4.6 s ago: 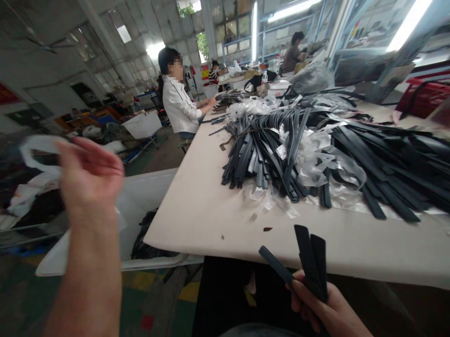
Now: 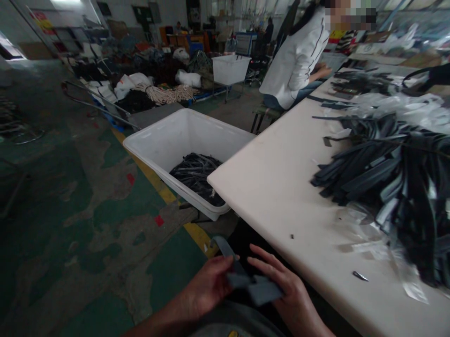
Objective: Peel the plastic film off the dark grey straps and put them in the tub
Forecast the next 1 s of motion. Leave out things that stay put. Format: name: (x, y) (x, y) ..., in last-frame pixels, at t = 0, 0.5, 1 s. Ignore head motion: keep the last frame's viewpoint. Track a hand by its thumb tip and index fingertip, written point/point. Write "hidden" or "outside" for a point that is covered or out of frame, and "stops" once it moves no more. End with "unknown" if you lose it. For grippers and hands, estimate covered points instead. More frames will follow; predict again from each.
bunch of dark grey straps: (259, 288) (271, 291) hidden
dark grey strap: (231, 259) (231, 263) (199, 215)
clear plastic film sleeve: (224, 248) (226, 256) (201, 194)
left hand: (232, 254)/(234, 255) (206, 227)/(216, 225) (204, 208)/(207, 205)
right hand: (259, 277)/(247, 261) (252, 299)/(251, 306) unknown

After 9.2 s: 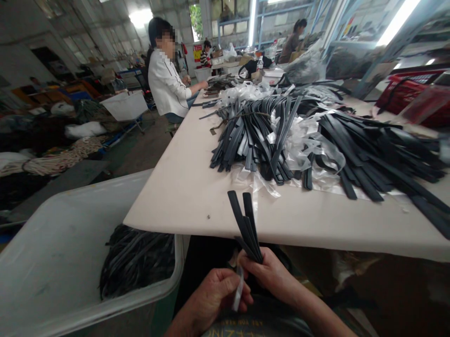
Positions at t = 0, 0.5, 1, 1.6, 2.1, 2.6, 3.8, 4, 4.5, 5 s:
bunch of dark grey straps: (247, 229) (229, 247) (190, 266) (170, 272) (173, 270) (179, 260) (185, 273) (188, 274) (194, 272) (192, 269)
dark grey strap: hidden hidden hidden (143, 279) (149, 277) (162, 281) (162, 268) (159, 265) (169, 271) (170, 270)
clear plastic film sleeve: (239, 286) (193, 222) (49, 281) (127, 277) (134, 283) (129, 281) (143, 262) (134, 263) (149, 270) (150, 271)
left hand: (239, 275)/(246, 292) (155, 247)/(152, 264) (87, 275)/(89, 270) (147, 269)/(149, 276) (152, 276)/(155, 277) (145, 278)/(152, 279) (166, 276)/(172, 276) (170, 278)/(177, 278) (166, 274)/(170, 274) (173, 273)/(179, 274)
right hand: (238, 258)/(247, 276) (234, 272)/(233, 281) (194, 297)/(204, 300) (175, 281)/(182, 284) (180, 276)/(186, 280) (177, 279)/(187, 290) (186, 279)/(196, 289) (189, 280)/(199, 289) (191, 277)/(203, 288) (194, 274)/(203, 283)

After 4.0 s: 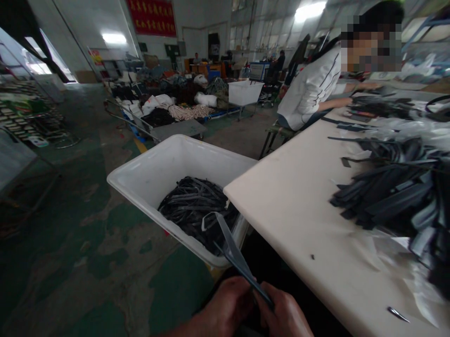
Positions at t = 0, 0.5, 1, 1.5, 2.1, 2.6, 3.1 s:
bunch of dark grey straps: (255, 285) (262, 289) (260, 284) (259, 278) outside (299, 310) (357, 273)
dark grey strap: (234, 249) (240, 263) (241, 263) (243, 262) (253, 279) (209, 265) (276, 285)
clear plastic film sleeve: (219, 227) (228, 245) (227, 247) (236, 252) (247, 267) (209, 265) (273, 289)
left hand: (245, 274)/(246, 278) (243, 266)/(243, 268) (249, 272)/(248, 275) (260, 286)/(260, 288) (263, 301)/(263, 296) (188, 204)/(195, 198) (263, 294)/(269, 308)
right hand: (256, 293)/(259, 311) (260, 293)/(265, 316) (263, 292)/(265, 310) (264, 290)/(263, 299) (271, 321)/(259, 304) unknown

